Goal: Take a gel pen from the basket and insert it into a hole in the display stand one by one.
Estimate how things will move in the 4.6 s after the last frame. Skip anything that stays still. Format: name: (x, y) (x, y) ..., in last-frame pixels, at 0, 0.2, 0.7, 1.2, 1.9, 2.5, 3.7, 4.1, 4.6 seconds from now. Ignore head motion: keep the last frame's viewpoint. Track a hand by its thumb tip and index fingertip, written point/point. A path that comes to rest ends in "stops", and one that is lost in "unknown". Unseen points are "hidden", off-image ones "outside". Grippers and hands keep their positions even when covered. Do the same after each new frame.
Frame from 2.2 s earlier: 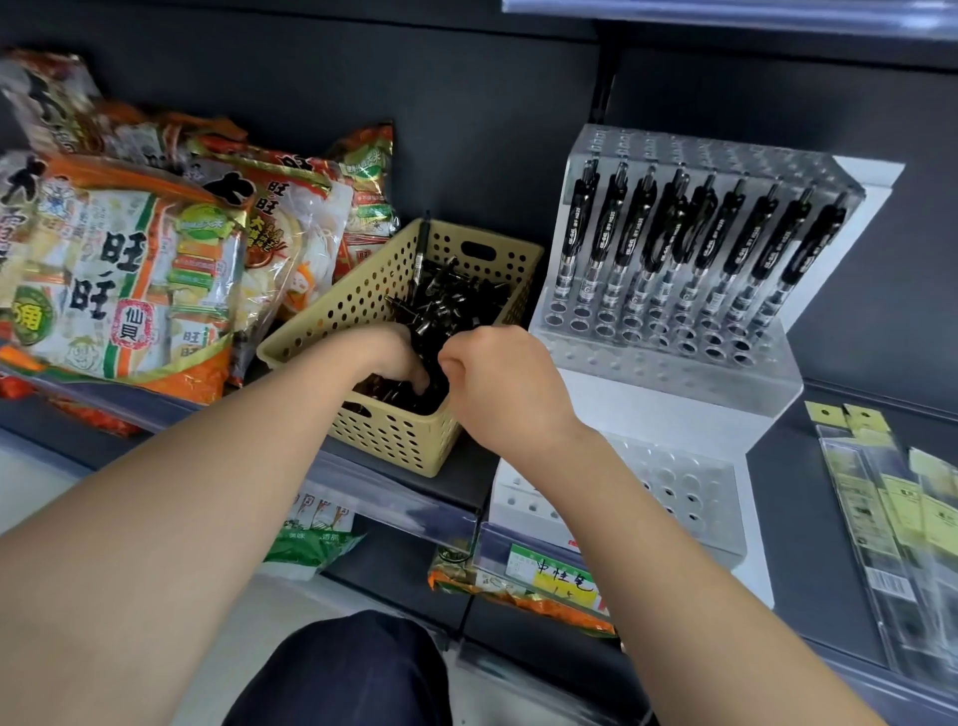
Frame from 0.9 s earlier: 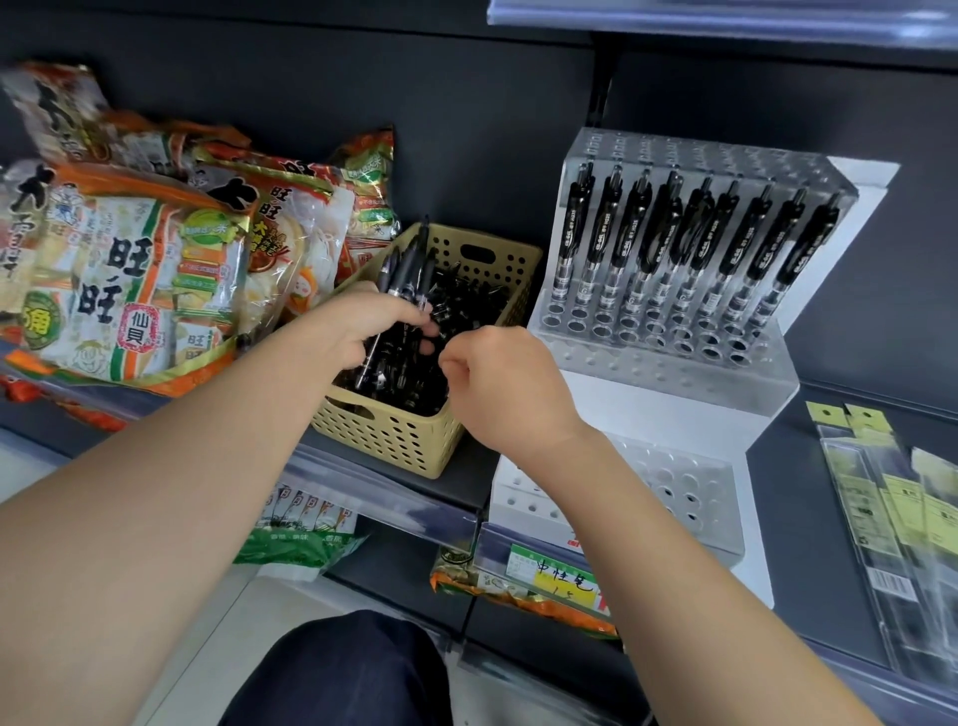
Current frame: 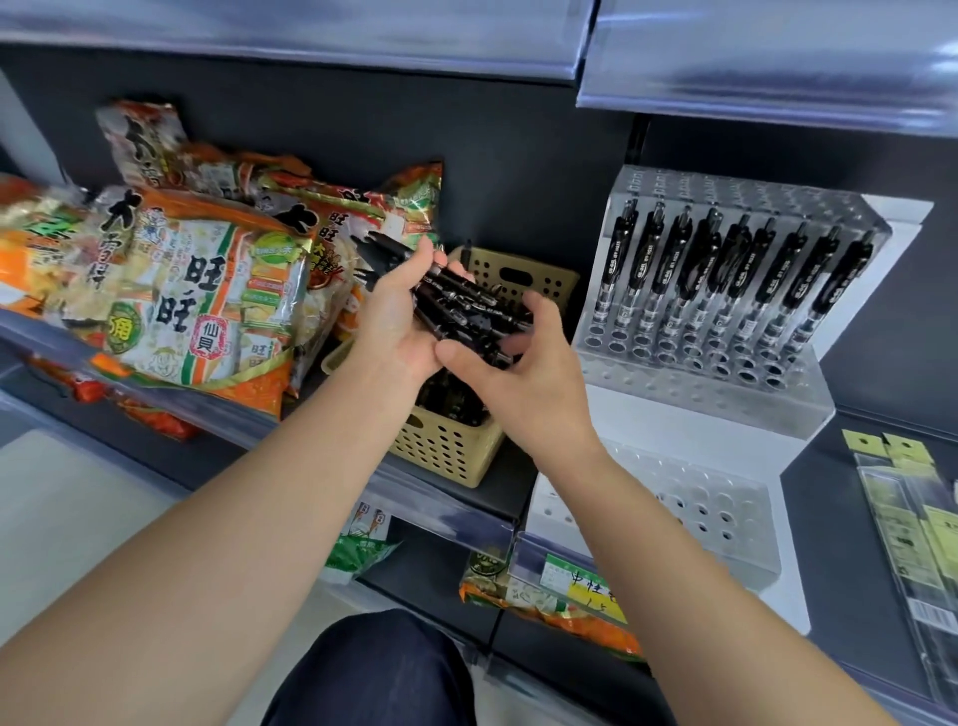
bunch of black gel pens: (446, 299) (453, 298) (470, 294) (467, 283) (501, 288) (548, 287) (614, 308) (603, 307) (600, 307)
black gel pen: hidden hidden hidden hidden hidden (592, 281) (813, 229) (731, 282) (718, 290)
left hand: (440, 241)/(442, 258) (455, 247)/(462, 258) (493, 264)/(513, 277) (405, 221)/(436, 246) (492, 317)/(484, 268) (597, 335)/(578, 316) (650, 333)/(652, 323) (638, 326)/(634, 313) (634, 325)/(630, 311)
right hand: (437, 341)/(514, 288) (436, 335)/(498, 299) (529, 261)/(527, 282) (528, 238)/(543, 248) (509, 239)/(533, 203) (588, 284)/(593, 291) (808, 212)/(829, 231) (724, 266)/(740, 286) (719, 273)/(731, 301)

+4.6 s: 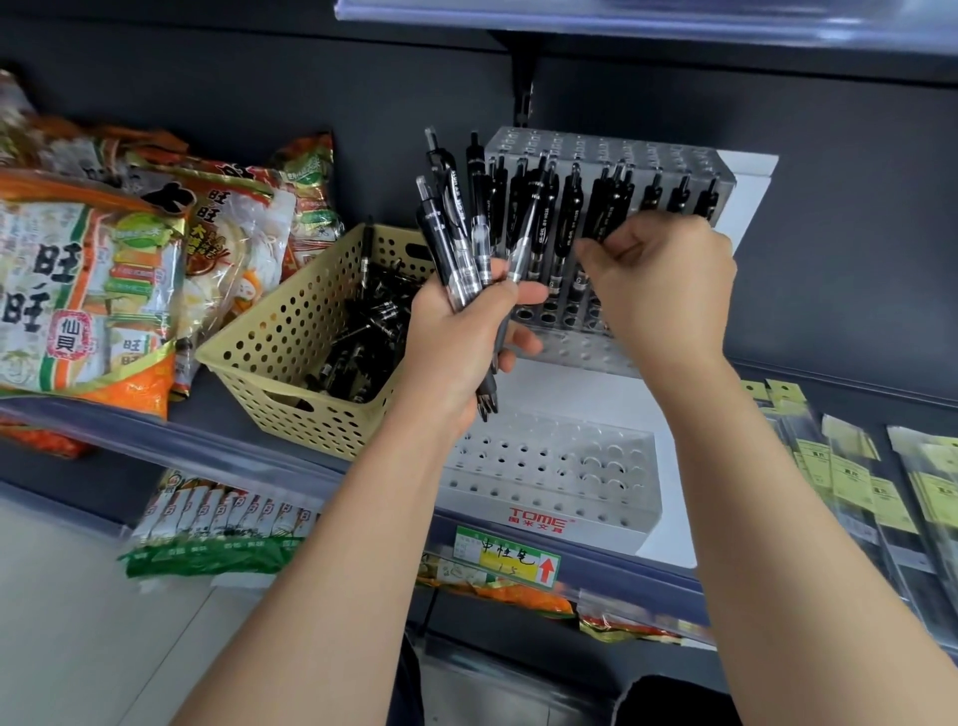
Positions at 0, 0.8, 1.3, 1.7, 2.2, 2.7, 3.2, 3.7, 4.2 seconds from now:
bunch of black gel pens: (474, 269) (476, 269) (506, 277) (502, 283) (492, 278) (489, 279) (494, 288) (530, 304) (540, 306)
black gel pen: hidden (532, 249) (580, 261) (646, 208) (650, 199) (642, 209) (617, 254) hidden hidden
black gel pen: hidden hidden hidden hidden hidden hidden (538, 260) (594, 282) (675, 237)
left hand: (510, 286)/(505, 272) (525, 286)/(523, 270) (564, 294)/(567, 285) (557, 294)/(557, 300) (531, 293)/(525, 296) (531, 292)/(520, 294) (537, 289)/(535, 291) (593, 296)/(596, 295) (597, 300)/(591, 310)
right hand: (587, 230)/(603, 257) (571, 219)/(582, 261) (578, 239)/(577, 247) (644, 179)/(671, 198) (647, 176)/(665, 198) (637, 184)/(650, 209) (605, 241)/(621, 257) (588, 265)/(611, 267) (663, 211)/(685, 222)

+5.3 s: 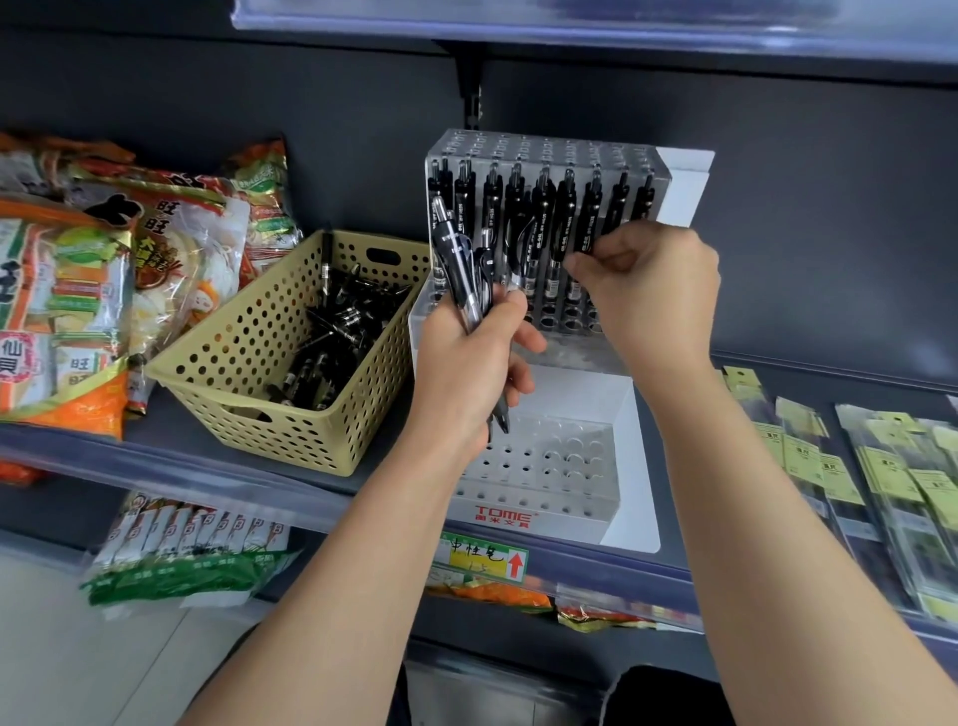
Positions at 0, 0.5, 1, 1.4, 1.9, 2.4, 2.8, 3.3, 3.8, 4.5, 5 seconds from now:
bunch of black gel pens: (474, 304) (487, 314) (510, 318) (517, 319) (506, 314) (508, 317) (513, 317) (519, 324) (531, 335) (527, 319) (528, 308)
black gel pen: hidden (546, 281) (683, 212) (672, 215) (659, 209) (619, 254) (637, 247) stops
black gel pen: hidden hidden hidden hidden hidden hidden (562, 299) (579, 301) (668, 223) (646, 235) (635, 252)
left hand: (521, 292)/(520, 305) (546, 293)/(546, 298) (565, 309)/(567, 316) (564, 310)/(561, 324) (538, 335)/(526, 324) (549, 298)/(538, 313) (554, 288)/(569, 297) (563, 286)/(576, 313) (578, 299)/(581, 325) (543, 333)/(542, 320) (551, 301)/(569, 296)
right hand: (573, 245)/(586, 257) (556, 242)/(563, 263) (677, 180)/(692, 194) (653, 189)/(664, 200) (645, 185)/(652, 191) (605, 240)/(613, 257) (586, 222)/(591, 265) (582, 278)/(600, 272) (655, 209)/(678, 213) (641, 221)/(654, 224) (619, 259)/(645, 253)

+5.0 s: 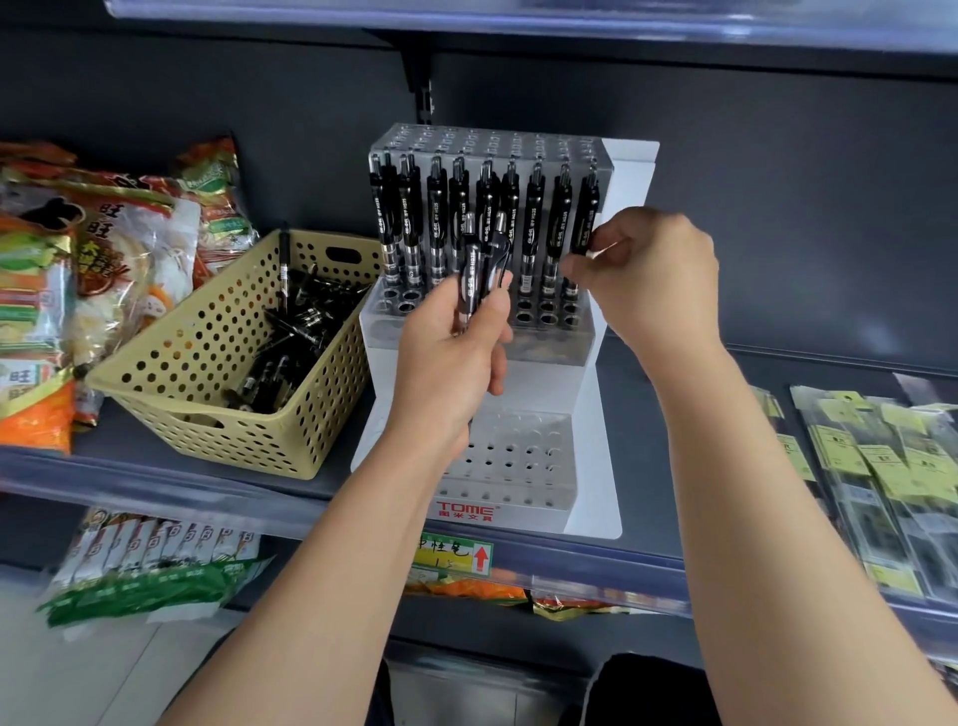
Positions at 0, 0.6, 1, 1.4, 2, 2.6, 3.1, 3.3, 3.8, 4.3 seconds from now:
black gel pen: hidden (535, 275) (620, 187) (611, 206) (589, 247) (580, 255) stops
black gel pen: hidden (483, 321) (474, 328) (482, 322) (476, 315) (518, 278) (577, 208) (587, 195) (565, 230) (557, 240)
left hand: (498, 295)/(515, 289) (516, 292)/(526, 304) (496, 287)/(517, 305) (491, 279)/(504, 305) (477, 282)/(511, 297) (505, 297)/(532, 278) (502, 312)/(526, 315) (494, 316)/(509, 320) (472, 309)/(484, 311) (467, 305)/(479, 303)
right hand: (566, 251)/(592, 243) (535, 238)/(554, 245) (614, 165)/(626, 152) (605, 185)/(606, 195) (584, 236)/(602, 230) (554, 196)/(583, 211) (583, 150)/(611, 132) (589, 151)/(619, 123) (561, 198)/(573, 193) (560, 214)/(575, 242)

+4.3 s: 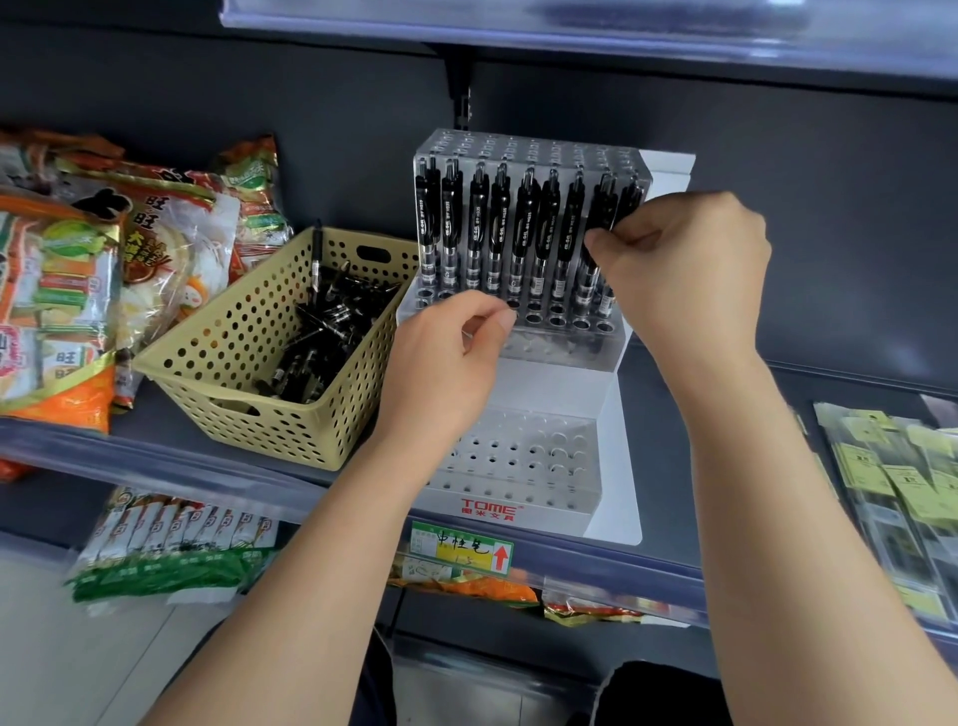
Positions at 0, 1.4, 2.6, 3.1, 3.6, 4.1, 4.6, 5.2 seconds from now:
bunch of black gel pens: hidden hidden (265, 321) (278, 265) (277, 262) (252, 262) (256, 256) (258, 249)
black gel pen: hidden hidden hidden hidden hidden (317, 147) (294, 261) hidden
left hand: (504, 306)/(515, 305) (320, 374)/(312, 365) (291, 324)/(294, 327) (332, 294)/(325, 278) (317, 305)/(323, 273) (294, 289)/(287, 262) (286, 224)/(305, 222) (301, 216)/(298, 217)
right hand: (600, 221)/(612, 249) (325, 367)/(327, 383) (321, 361)/(322, 392) (315, 361)/(315, 387) (326, 266)/(312, 218) (334, 208)/(321, 216) (317, 273)/(315, 313) (376, 220)/(311, 244)

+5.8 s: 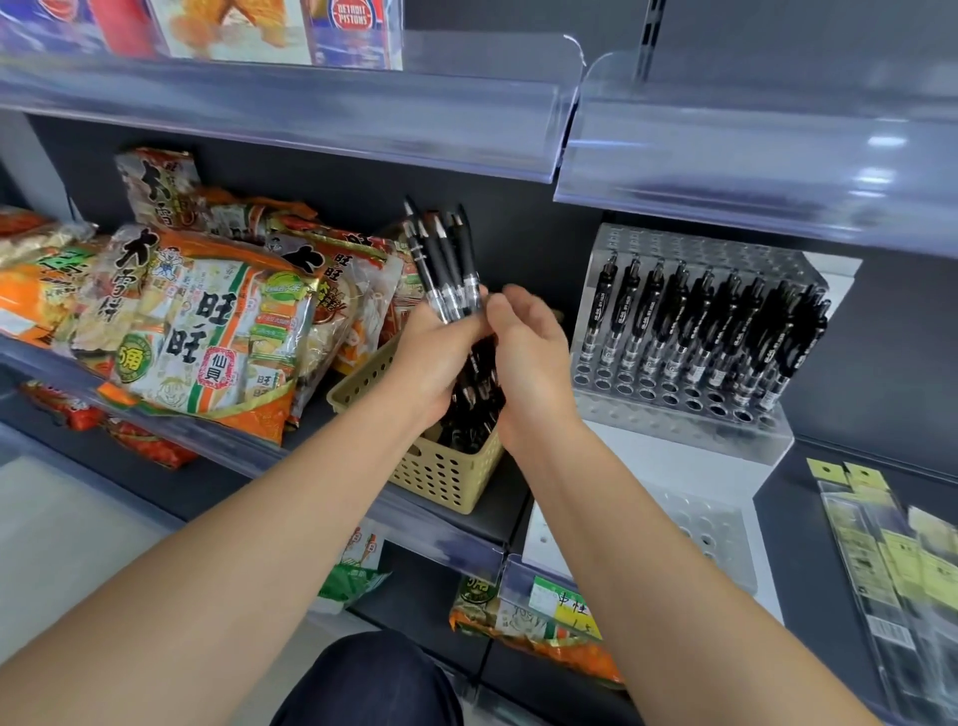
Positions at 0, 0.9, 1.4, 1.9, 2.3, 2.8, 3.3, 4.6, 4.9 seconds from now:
bunch of black gel pens: (454, 292) (469, 367) (492, 314) (470, 286) (453, 296) (410, 306) (419, 330) (586, 427) (614, 434)
black gel pen: hidden hidden hidden hidden hidden hidden hidden (674, 347) (741, 320)
left hand: (498, 313)/(500, 295) (489, 350)/(510, 387) (464, 339)/(477, 298) (501, 323)/(506, 260) (494, 287)/(504, 292) (441, 276)/(446, 279) (432, 289)/(447, 298) (649, 419)/(635, 403) (667, 429)/(659, 416)
right hand: (491, 300)/(497, 287) (470, 301)/(492, 307) (542, 271)/(560, 292) (537, 287)/(521, 301) (501, 303)/(481, 325) (471, 330)/(481, 336) (487, 330)/(485, 320) (668, 360)/(668, 353) (726, 328)/(744, 319)

